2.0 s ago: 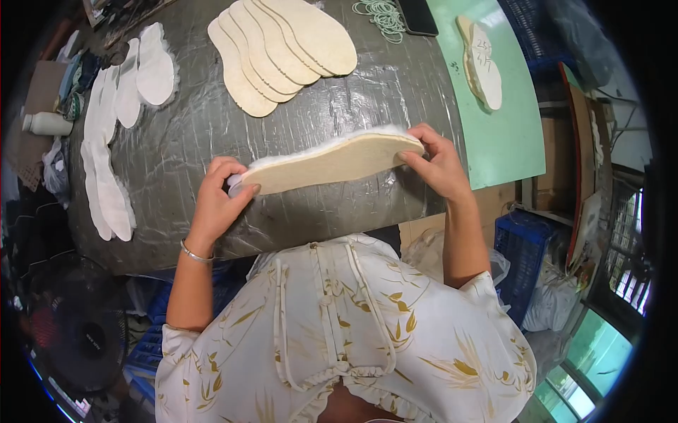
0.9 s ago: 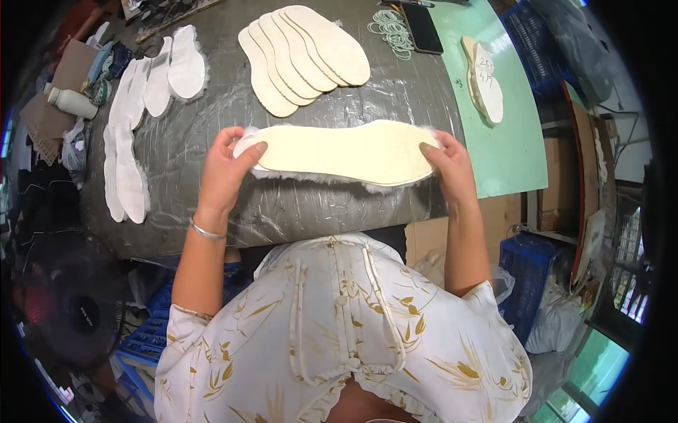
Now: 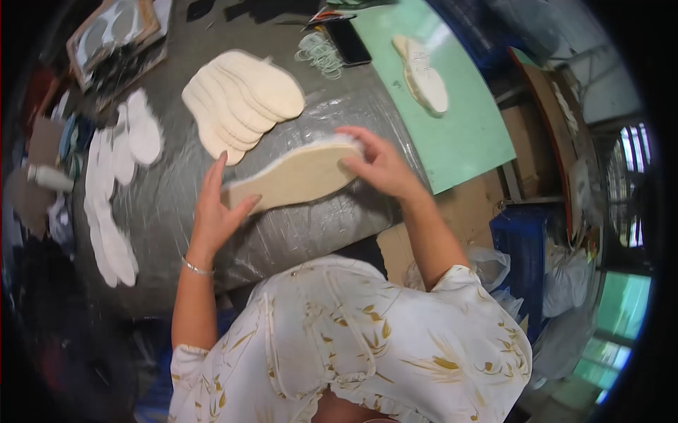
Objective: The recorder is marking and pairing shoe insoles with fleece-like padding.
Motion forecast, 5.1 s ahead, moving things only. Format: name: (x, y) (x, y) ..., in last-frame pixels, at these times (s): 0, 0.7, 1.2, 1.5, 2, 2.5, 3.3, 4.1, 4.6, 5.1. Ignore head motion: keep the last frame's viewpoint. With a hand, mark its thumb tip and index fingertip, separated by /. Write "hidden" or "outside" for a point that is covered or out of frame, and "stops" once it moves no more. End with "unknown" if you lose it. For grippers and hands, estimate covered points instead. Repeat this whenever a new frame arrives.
cream insole with white fleece backing: (297, 176) (278, 198) (389, 80) (421, 94) (417, 67) (425, 113) (429, 101) stops
white fleece insole pad: (117, 247) (117, 247) (117, 247) (117, 247) (117, 247) (117, 247) (117, 247) (117, 247) (118, 244) (137, 231)
left hand: (251, 195)/(225, 155) (227, 217)/(210, 191) (210, 210)/(197, 194) (219, 208)/(207, 192) (211, 213)/(206, 201) (206, 213)/(202, 202) (206, 210)/(202, 201) (211, 215)/(200, 203) (134, 279)/(124, 282) (162, 257)/(159, 261)
right hand: (344, 165)/(337, 133) (331, 173)/(320, 162) (428, 110)/(430, 92) (443, 132)/(446, 125) (447, 91)/(447, 85) (465, 114)/(461, 101) (434, 141)/(428, 145) (385, 101)/(385, 95) (319, 132)/(319, 126) (221, 230)/(213, 221)

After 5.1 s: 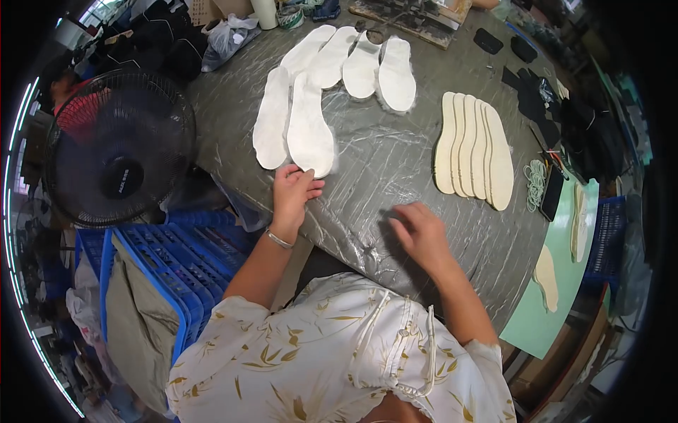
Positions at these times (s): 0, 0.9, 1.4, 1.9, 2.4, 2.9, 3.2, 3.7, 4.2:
white fleece insole pad: (309, 127) (320, 129) (335, 104) (340, 130) (329, 147) (405, 212) (415, 215) stops
left hand: (312, 171)/(301, 167) (297, 185)/(297, 176) (302, 199)/(297, 179) (311, 152)/(310, 134) (334, 81)/(331, 77) (327, 83)/(331, 76) (330, 86)/(323, 69) (263, 181)/(261, 173) (265, 178)/(268, 169)
right hand: (396, 221)/(399, 210) (357, 134)/(360, 134) (382, 110)/(383, 104) (389, 167)/(390, 162) (353, 203)/(356, 198) (464, 265)/(463, 256) (492, 282)/(493, 276) (482, 265)/(482, 262) (482, 264)/(481, 260)

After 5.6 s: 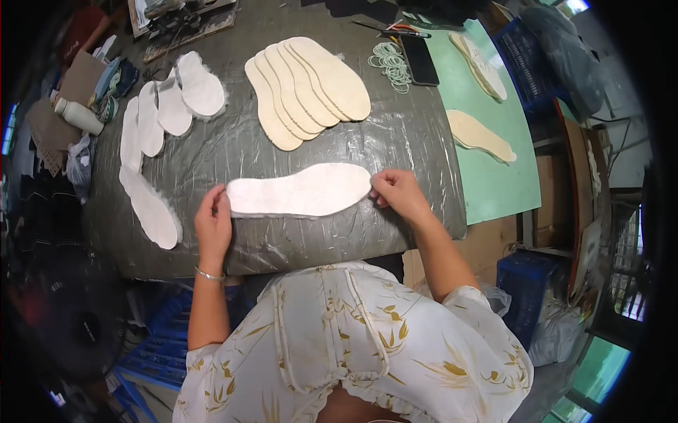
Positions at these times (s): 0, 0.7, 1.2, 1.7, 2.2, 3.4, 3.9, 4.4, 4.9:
white fleece insole pad: (301, 192) (322, 219) stops
cream felt insole: (335, 79) (335, 79) (333, 75) (341, 63) outside (341, 131) (317, 184) (313, 189) (306, 187)
left hand: (224, 199)/(223, 189) (338, 137)/(340, 130) (338, 136)/(342, 124) (326, 147)/(326, 141) (331, 138)/(331, 133) (237, 162)/(239, 152) (226, 197)/(229, 196) (232, 203)/(232, 208) (226, 201)/(226, 207)
right hand: (376, 178)/(373, 186) (364, 122)/(370, 121) (366, 115)/(370, 111) (367, 54)/(370, 57) outside (450, 123)/(446, 111) (402, 167)/(403, 175) (392, 170)/(392, 178) (388, 169)/(392, 178)

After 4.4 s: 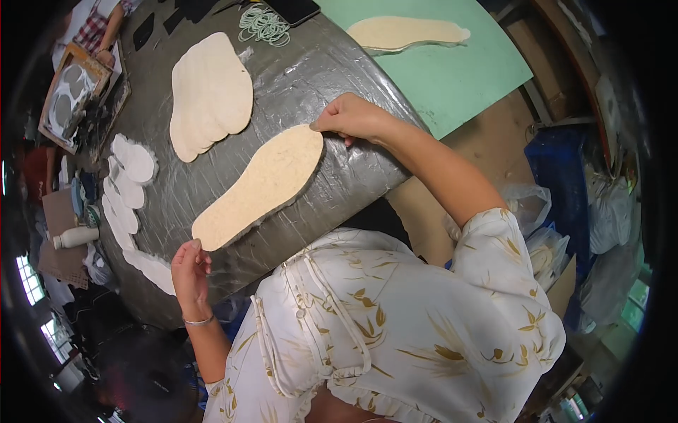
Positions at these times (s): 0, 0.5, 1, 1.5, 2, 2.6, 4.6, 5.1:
white fleece insole pad: (267, 216) (267, 216) (267, 216) (267, 216) (267, 216) hidden (179, 213) (137, 232)
cream felt insole: (262, 185) (258, 186) (259, 185) (262, 185) (266, 187) (257, 189) (227, 190) (185, 196)
left hand: (194, 242)/(199, 244) (190, 242)/(195, 246) (191, 241)/(197, 244) (195, 240)/(201, 241) (205, 237)/(210, 240) (211, 225)/(218, 227) (197, 217)/(196, 204) (145, 220)/(138, 213)
right hand: (314, 129)/(323, 134) (310, 130)/(323, 134) (310, 131)/(321, 135) (313, 129)/(324, 135) (318, 126)/(330, 127) (252, 224)/(214, 205) (236, 212)/(202, 181) (203, 225)/(155, 181)

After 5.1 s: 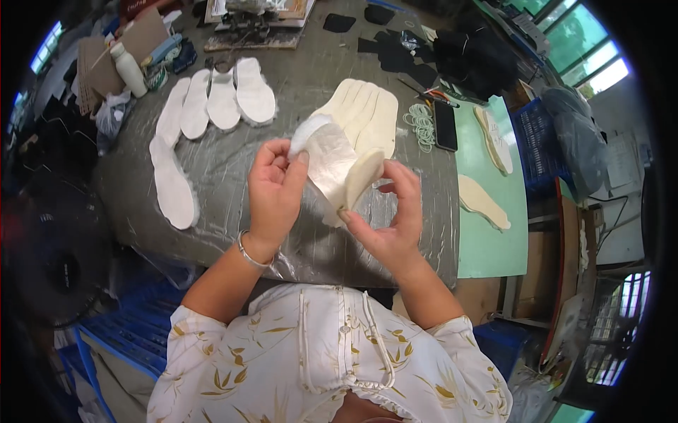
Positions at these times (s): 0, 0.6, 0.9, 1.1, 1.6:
white fleece insole pad: (329, 165) (330, 130) (336, 132) stops
cream felt insole: (360, 185) (352, 164) (356, 166) (355, 167) (351, 173)
left hand: (303, 158)/(298, 145) (318, 159)/(311, 142) (321, 165)/(316, 145) (323, 166)/(320, 145) (327, 161)/(333, 135)
right hand: (348, 213)/(386, 163) (341, 195)/(376, 148) (342, 196)/(375, 149) (340, 196)/(365, 151) (340, 197)/(360, 149)

